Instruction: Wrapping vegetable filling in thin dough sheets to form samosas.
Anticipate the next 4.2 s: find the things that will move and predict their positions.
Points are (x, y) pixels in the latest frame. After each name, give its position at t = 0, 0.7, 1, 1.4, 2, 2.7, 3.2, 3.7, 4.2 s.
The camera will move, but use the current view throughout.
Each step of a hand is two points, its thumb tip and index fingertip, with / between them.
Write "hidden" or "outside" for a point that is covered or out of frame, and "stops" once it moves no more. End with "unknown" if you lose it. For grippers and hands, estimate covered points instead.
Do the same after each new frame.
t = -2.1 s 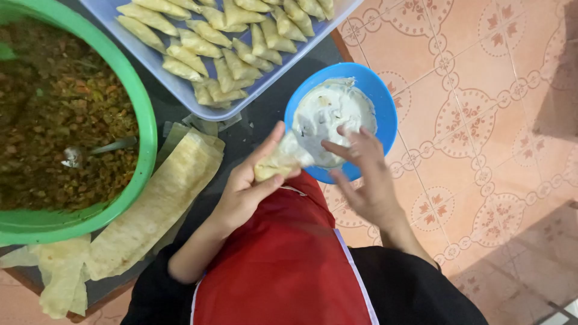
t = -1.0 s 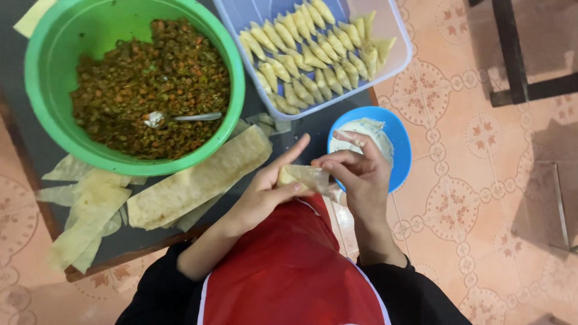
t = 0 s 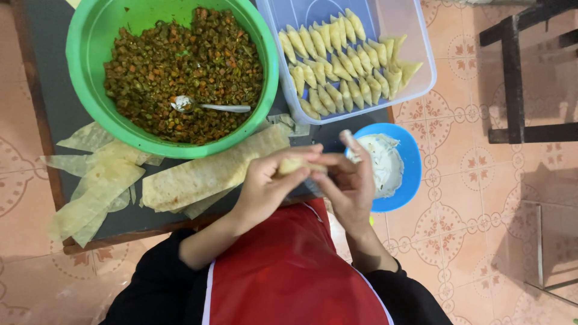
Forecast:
folded triangular samosa: (298, 166) (287, 164) (284, 162) (270, 152) (302, 173) (341, 82) (368, 19) stops
dough sheet folded into a samosa: hidden hidden hidden hidden hidden hidden (212, 174) (228, 187) (327, 140)
left hand: (305, 170)/(314, 156) (290, 161)/(300, 152) (281, 160)/(293, 152) (262, 152)/(276, 143) (283, 175)/(277, 140) (158, 188)/(141, 176) (170, 182)/(157, 189) (221, 188)/(218, 179) (198, 199)/(198, 187)
right hand: (316, 176)/(346, 135) (307, 169)/(347, 156) (297, 173)/(312, 167) (293, 177)/(285, 162) (314, 179)/(331, 152) (375, 6)/outside (262, 180)/(261, 159) (243, 190)/(248, 157) (375, 137)/(385, 117)

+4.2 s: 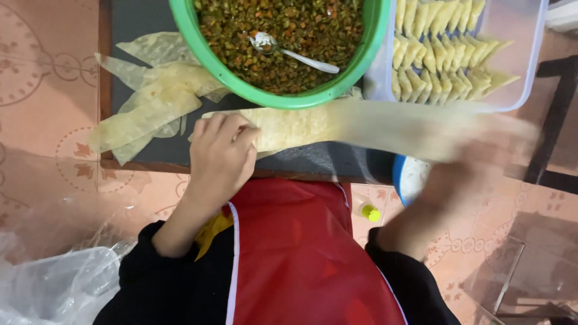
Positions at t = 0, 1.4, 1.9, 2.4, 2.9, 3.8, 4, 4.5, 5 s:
dough sheet folded into a samosa: (397, 126) (350, 168) (339, 133) (332, 160) (202, 103) (226, 81) (257, 75) (276, 72) (292, 104)
metal spoon: (294, 55) (294, 55) (294, 55) (294, 55) (288, 57) (322, 69) (325, 64) (378, 68) (324, 50)
left hand: (252, 145)/(259, 133) (331, 149)/(335, 119) (318, 127)/(347, 111) (322, 153)/(337, 145) (194, 136)/(179, 90) (216, 107)/(206, 69) (250, 93)/(251, 59) (265, 100)/(258, 60) (285, 130)/(275, 97)
right hand: (455, 140)/(472, 122) (352, 168)/(389, 125) (367, 159)/(403, 121) (355, 150)/(383, 117) (312, 61)/(304, 42) (343, 70)/(339, 42) (355, 61)/(346, 55) (386, 79)/(393, 80) (322, 140)/(351, 57)

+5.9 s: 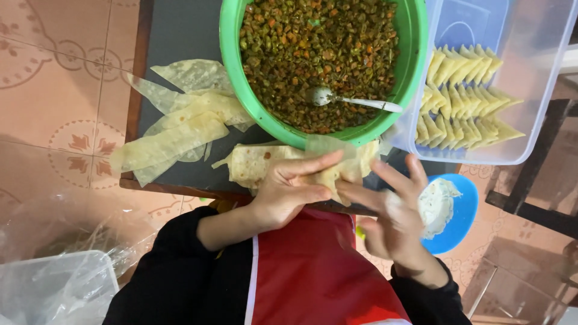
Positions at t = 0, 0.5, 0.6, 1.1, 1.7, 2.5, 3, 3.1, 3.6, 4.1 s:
dough sheet folded into a samosa: (332, 170) (350, 208) (349, 203) (453, 199) (424, 195) (424, 199) (418, 203) (420, 204) (444, 204) (453, 204)
left hand: (327, 194)/(336, 157) (330, 174)/(341, 153) (322, 166)/(350, 146) (362, 198)/(366, 189) (383, 206)/(400, 187) (383, 218)/(386, 164) (383, 217)/(389, 182) (385, 218)/(393, 186) (399, 215)/(408, 180) (403, 210)/(417, 155)
right hand: (363, 219)/(396, 196) (326, 237)/(324, 210) (338, 216)/(325, 190) (391, 200)/(463, 193) (385, 202)/(400, 167) (386, 207)/(422, 189) (454, 219)/(449, 209) (428, 216)/(430, 208) (421, 219)/(428, 203) (387, 227)/(424, 228)

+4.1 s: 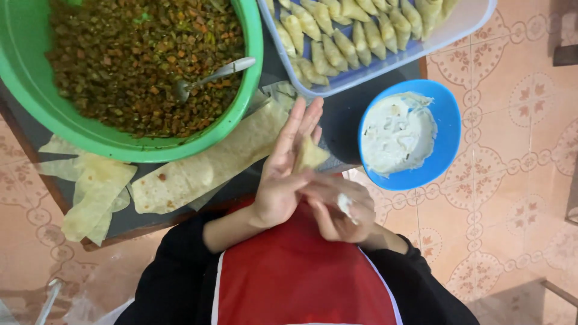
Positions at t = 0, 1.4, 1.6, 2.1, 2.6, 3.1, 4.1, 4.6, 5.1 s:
dough sheet folded into a samosa: (309, 156) (298, 154) (293, 148) (290, 155) (285, 80) outside stops
dough sheet folded into a samosa: hidden hidden hidden hidden hidden (200, 164) (219, 172) (238, 148) (253, 191)
left hand: (314, 169)/(301, 99) (312, 148)/(316, 139) (294, 140)/(306, 135) (300, 169)/(291, 119) (127, 185)/(107, 174) (150, 174)/(141, 168) (206, 180)/(207, 166) (127, 189)/(112, 166) (253, 228)/(210, 153)
right hand: (316, 191)/(335, 182) (329, 166)/(350, 162) (344, 161)/(361, 168) (355, 152)/(379, 124) outside (265, 155)/(244, 139) (229, 182)/(228, 144) (269, 140)/(277, 104) (265, 192)/(240, 167)

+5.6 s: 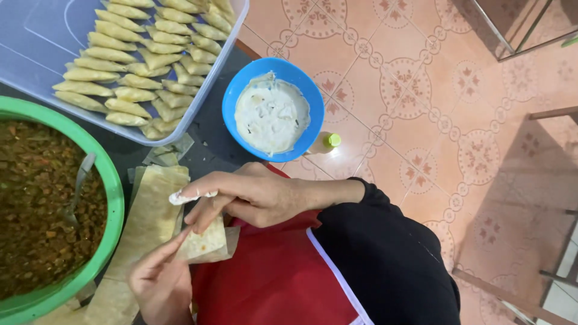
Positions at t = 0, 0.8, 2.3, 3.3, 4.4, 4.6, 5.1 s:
dough sheet folded into a samosa: (210, 242) (196, 237) (71, 286) (102, 221) (110, 234) (126, 226) (164, 192)
metal spoon: (79, 188) (79, 188) (79, 163) (100, 169) stops
left hand: (184, 258)/(177, 235) (152, 260)/(106, 229) (94, 308)/(48, 297) (112, 233)/(86, 208) (167, 235)/(122, 226) (174, 233)/(137, 218) (176, 213)/(157, 186)
right hand: (225, 205)/(185, 194) (205, 220)/(182, 182) (79, 139)/(53, 159) (85, 178)/(53, 180) (154, 250)/(42, 258) (177, 250)/(82, 260) (169, 249)/(182, 121)

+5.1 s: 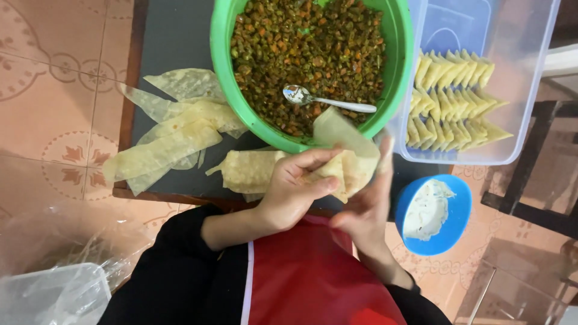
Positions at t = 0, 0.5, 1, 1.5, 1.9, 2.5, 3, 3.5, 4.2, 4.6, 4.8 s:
dough sheet folded into a samosa: (345, 162) (335, 179) (382, 189) (356, 176) (382, 222) (390, 204) (387, 200) (391, 198) (397, 196) (384, 202) (374, 187)
left hand: (334, 182)/(339, 152) (334, 179)/(350, 136) (348, 207)/(352, 192) (368, 201)/(384, 173) (368, 217)/(387, 193) (386, 220)/(385, 179) (383, 215)/(391, 186) (387, 212)/(394, 178) (402, 196)/(396, 142) (397, 212)/(411, 198) (379, 191)/(386, 185)
right hand: (336, 206)/(391, 142) (362, 211)/(384, 184) (379, 203)/(437, 181) (354, 203)/(391, 170) (396, 225)/(459, 214) (401, 217)/(441, 198) (436, 213)/(435, 207) (421, 215)/(415, 205) (405, 224)/(421, 227) (386, 212)/(428, 192) (399, 198)/(439, 187)

